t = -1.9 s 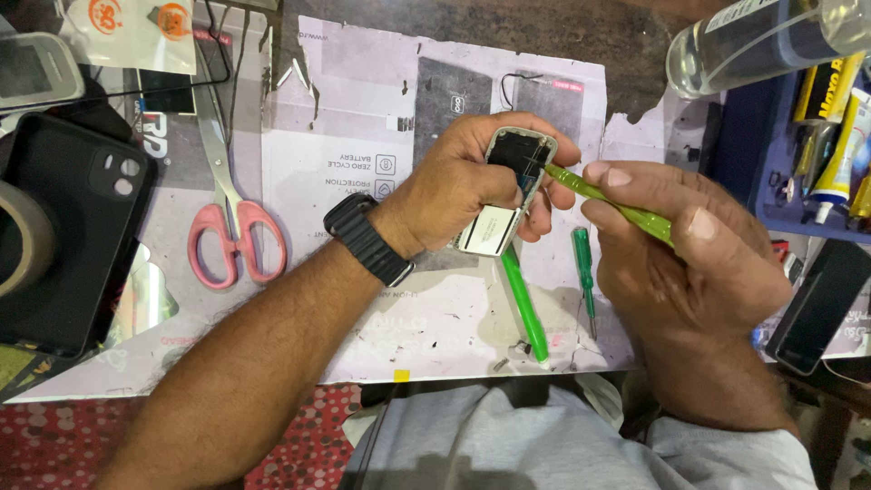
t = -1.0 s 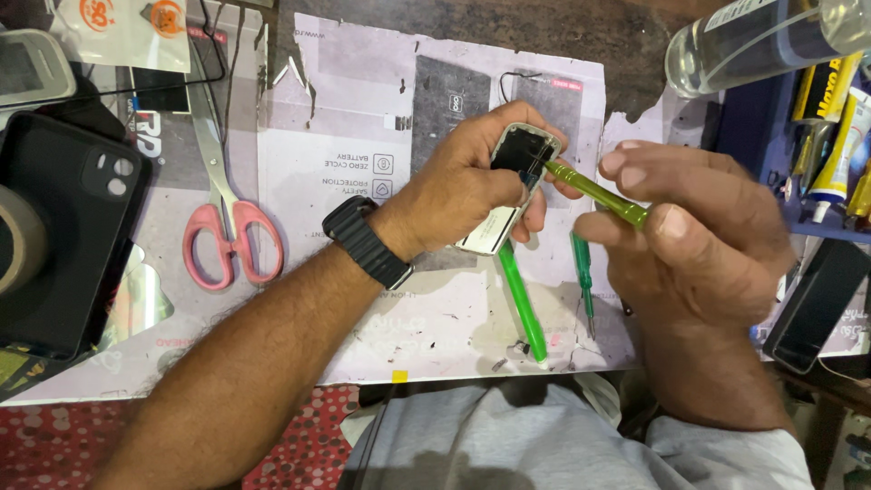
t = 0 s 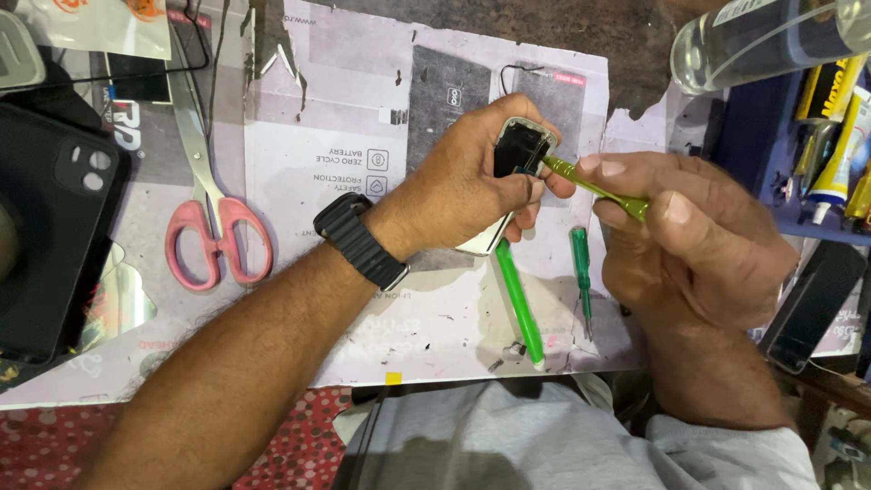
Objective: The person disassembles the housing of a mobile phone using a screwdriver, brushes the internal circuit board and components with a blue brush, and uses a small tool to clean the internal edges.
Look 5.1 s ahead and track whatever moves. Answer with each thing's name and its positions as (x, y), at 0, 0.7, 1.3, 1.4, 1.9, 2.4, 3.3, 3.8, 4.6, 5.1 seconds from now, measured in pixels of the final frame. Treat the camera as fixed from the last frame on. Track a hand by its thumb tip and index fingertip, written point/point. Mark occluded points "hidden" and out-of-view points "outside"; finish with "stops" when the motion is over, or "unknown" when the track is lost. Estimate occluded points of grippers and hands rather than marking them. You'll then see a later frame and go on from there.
yellow-green screwdriver: (596, 184) (589, 182) (596, 178) (591, 184) (587, 185) (585, 173) (593, 177) (597, 183) (646, 170) (647, 172)
left hand: (535, 183)/(554, 143) (529, 187)/(549, 146) (531, 187)/(549, 148) (532, 187)/(549, 148) (532, 187)/(549, 149) (530, 186)/(547, 148) (535, 186)/(550, 147) (533, 186)/(550, 148) (538, 190)/(554, 152) (543, 199)/(558, 156)
right hand: (665, 232)/(647, 196) (631, 234)/(642, 217) (655, 216)/(640, 197) (625, 212)/(642, 208) (603, 202)/(631, 201) (623, 209)/(637, 196) (617, 218)/(642, 191) (609, 207)/(659, 182) (674, 195)/(750, 153) (678, 188)/(755, 155)

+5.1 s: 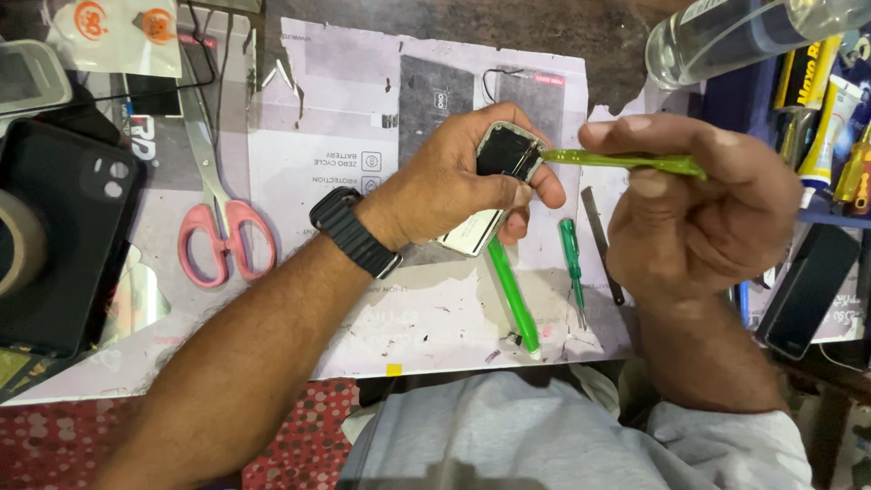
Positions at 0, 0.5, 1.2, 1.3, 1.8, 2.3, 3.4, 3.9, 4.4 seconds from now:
grey-white phone housing: (490, 188) (491, 188) (496, 187) (495, 189) (497, 188) (497, 188) (497, 189) (497, 188) (476, 176)
phone circuit board with screen and speaker: (498, 171) (499, 172) (504, 174) (503, 174) (505, 174) (506, 174) (504, 176) (503, 176) (477, 174)
yellow-green screwdriver: (619, 162) (614, 165) (632, 171) (631, 171) (635, 171) (635, 174) (622, 179) (618, 174) (679, 166)
left hand: (526, 195)/(539, 153) (529, 196)/(539, 155) (535, 196)/(548, 153) (531, 196)/(547, 153) (534, 195)/(548, 152) (532, 199)/(549, 155) (537, 198)/(546, 156) (531, 198)/(546, 157) (483, 109)/(525, 133)
right hand: (650, 177)/(716, 141) (639, 176)/(698, 139) (665, 193)/(735, 164) (662, 188)/(734, 159) (665, 184)/(734, 160) (663, 192)/(732, 164) (652, 192)/(713, 160) (642, 181)/(705, 147) (645, 175)/(752, 116)

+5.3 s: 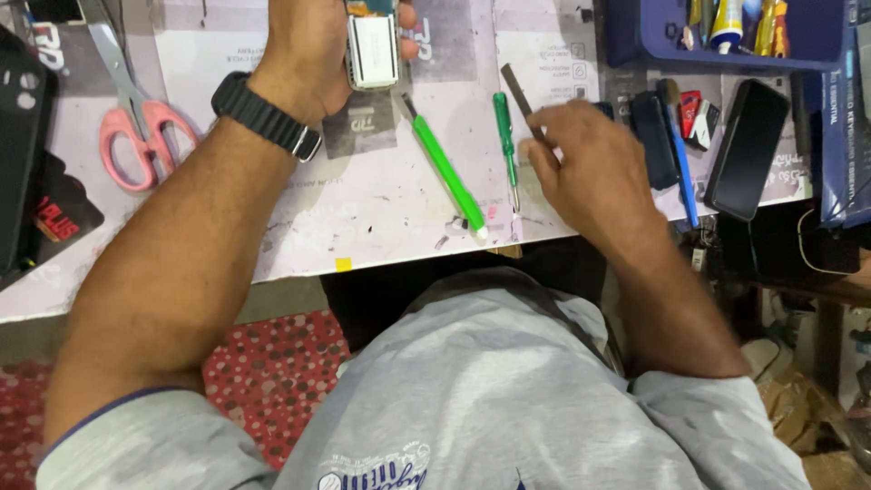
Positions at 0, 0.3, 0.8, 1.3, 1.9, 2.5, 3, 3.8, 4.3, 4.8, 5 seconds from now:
grey-white phone housing: (373, 33) (393, 2) (407, 28) (409, 30) (414, 36) (413, 35) (415, 37) (418, 46) (418, 47) stops
phone circuit board with screen and speaker: (373, 27) outside (407, 28) (409, 30) (414, 36) (415, 34) (417, 37) (419, 45) (420, 47) stops
dark green tester screwdriver: (508, 146) (498, 103) outside (495, 29) (522, 31) (527, 24) (525, 21) (531, 8) (541, 8) (483, 30) (475, 23)
left hand: outside outside outside outside outside/(463, 8) outside/(465, 5) outside/(469, 7) outside/(473, 10) outside/(469, 21) outside/(462, 36) outside/(464, 38)
right hand: (524, 146)/(533, 121) (505, 121)/(515, 91) (509, 14)/outside (493, 54)/(499, 35) (498, 61)/(508, 44) (512, 55)/(526, 36) (511, 56)/(523, 35) (533, 30)/(532, 10) (543, 29)/(552, 9) (473, 59)/(495, 28) (463, 52)/(487, 19)

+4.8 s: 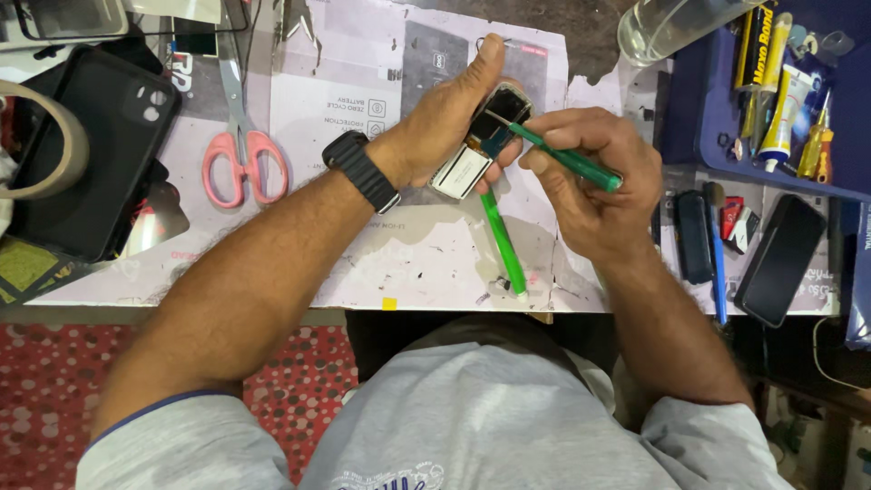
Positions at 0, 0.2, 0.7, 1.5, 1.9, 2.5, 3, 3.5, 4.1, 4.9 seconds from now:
grey-white phone housing: (482, 140) (479, 143) (474, 151) (472, 141) (477, 146) (468, 155) (467, 109) (473, 85) (478, 83) (459, 90)
phone circuit board with screen and speaker: (483, 140) (483, 141) (481, 141) (478, 136) (480, 141) (480, 146) (470, 101) (485, 75) (494, 76) (500, 77)
dark green tester screwdriver: (559, 154) (558, 150) (555, 123) (555, 134) (543, 138) (550, 94) (557, 124) (521, 114) (527, 118) (564, 98)
left hand: (484, 40)/(520, 129) (488, 46)/(520, 130) (496, 48)/(512, 130) (499, 63)/(511, 127) (501, 68)/(510, 131) (506, 71)/(513, 129) (458, 15)/(505, 62) outside/(512, 13) outside/(512, 9) (466, 5)/(506, 34)
right hand: (531, 156)/(557, 136) (525, 151)/(554, 131) (521, 127)/(536, 105) (527, 138)/(539, 117) (516, 137)/(531, 116) (516, 107)/(531, 95) (523, 133)/(531, 122) (467, 136)/(502, 88) (480, 136)/(511, 98) (514, 118)/(518, 90)

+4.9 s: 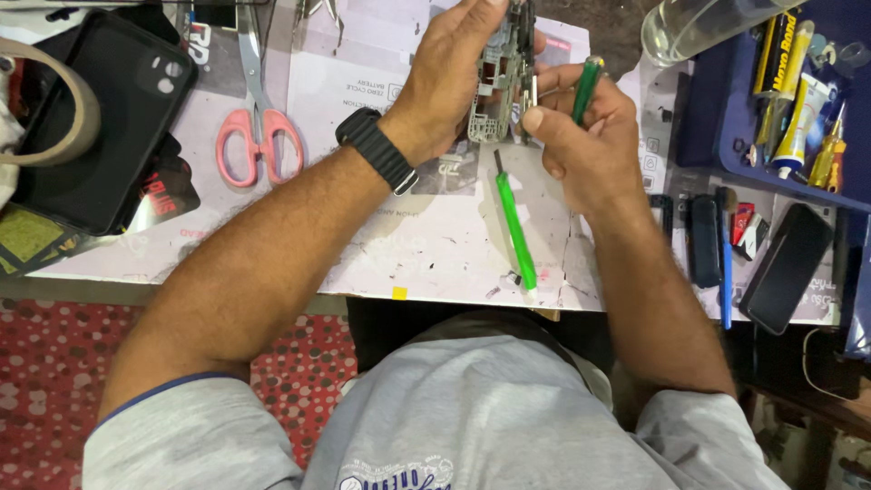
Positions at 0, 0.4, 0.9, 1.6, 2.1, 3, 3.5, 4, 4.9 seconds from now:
grey-white phone housing: (491, 75) (495, 74) (492, 67) (491, 65) (472, 18) (487, 99) stops
phone circuit board with screen and speaker: (523, 71) (539, 68) (541, 68) (565, 61) (606, 58) (638, 120) (630, 150) (628, 181) (614, 163)
dark green tester screwdriver: (585, 95) (592, 84) (597, 80) (618, 73) (657, 69) (677, 143) (679, 197) (681, 196) (669, 189)
left hand: outside/(531, 28) outside/(516, 16) outside/(527, 24) outside (483, 29)/(469, 6) (648, 99)/(658, 104) (651, 138)/(661, 149) (633, 193)/(626, 193) (610, 181)/(604, 177)
right hand: (534, 113)/(538, 85) (563, 107)/(550, 70) (573, 111)/(551, 72) (600, 103)/(560, 66) (663, 102)/(594, 106) (669, 162)/(628, 138) (637, 196)/(616, 177) (642, 216)/(621, 203) (622, 195)/(603, 195)

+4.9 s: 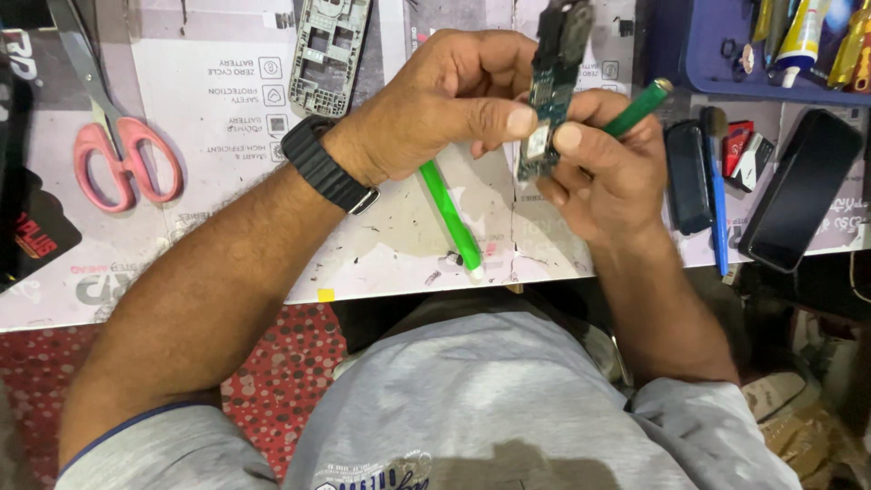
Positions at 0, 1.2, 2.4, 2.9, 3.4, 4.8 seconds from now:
phone circuit board with screen and speaker: (551, 93) (543, 114) (551, 89) (553, 93) (547, 95) (527, 91)
dark green tester screwdriver: (633, 113) (621, 172) (642, 128) (637, 130) (634, 128) (613, 122)
left hand: (528, 122)/(538, 113) (520, 127)/(532, 115) (523, 113)/(513, 103) (526, 116)/(527, 93) (523, 123)/(537, 95) (539, 88)/(586, 52)
right hand: (574, 129)/(553, 133) (551, 174)/(554, 144) (577, 139)/(571, 117) (564, 136)/(562, 116) (563, 136)/(559, 116) (544, 127)/(543, 110)

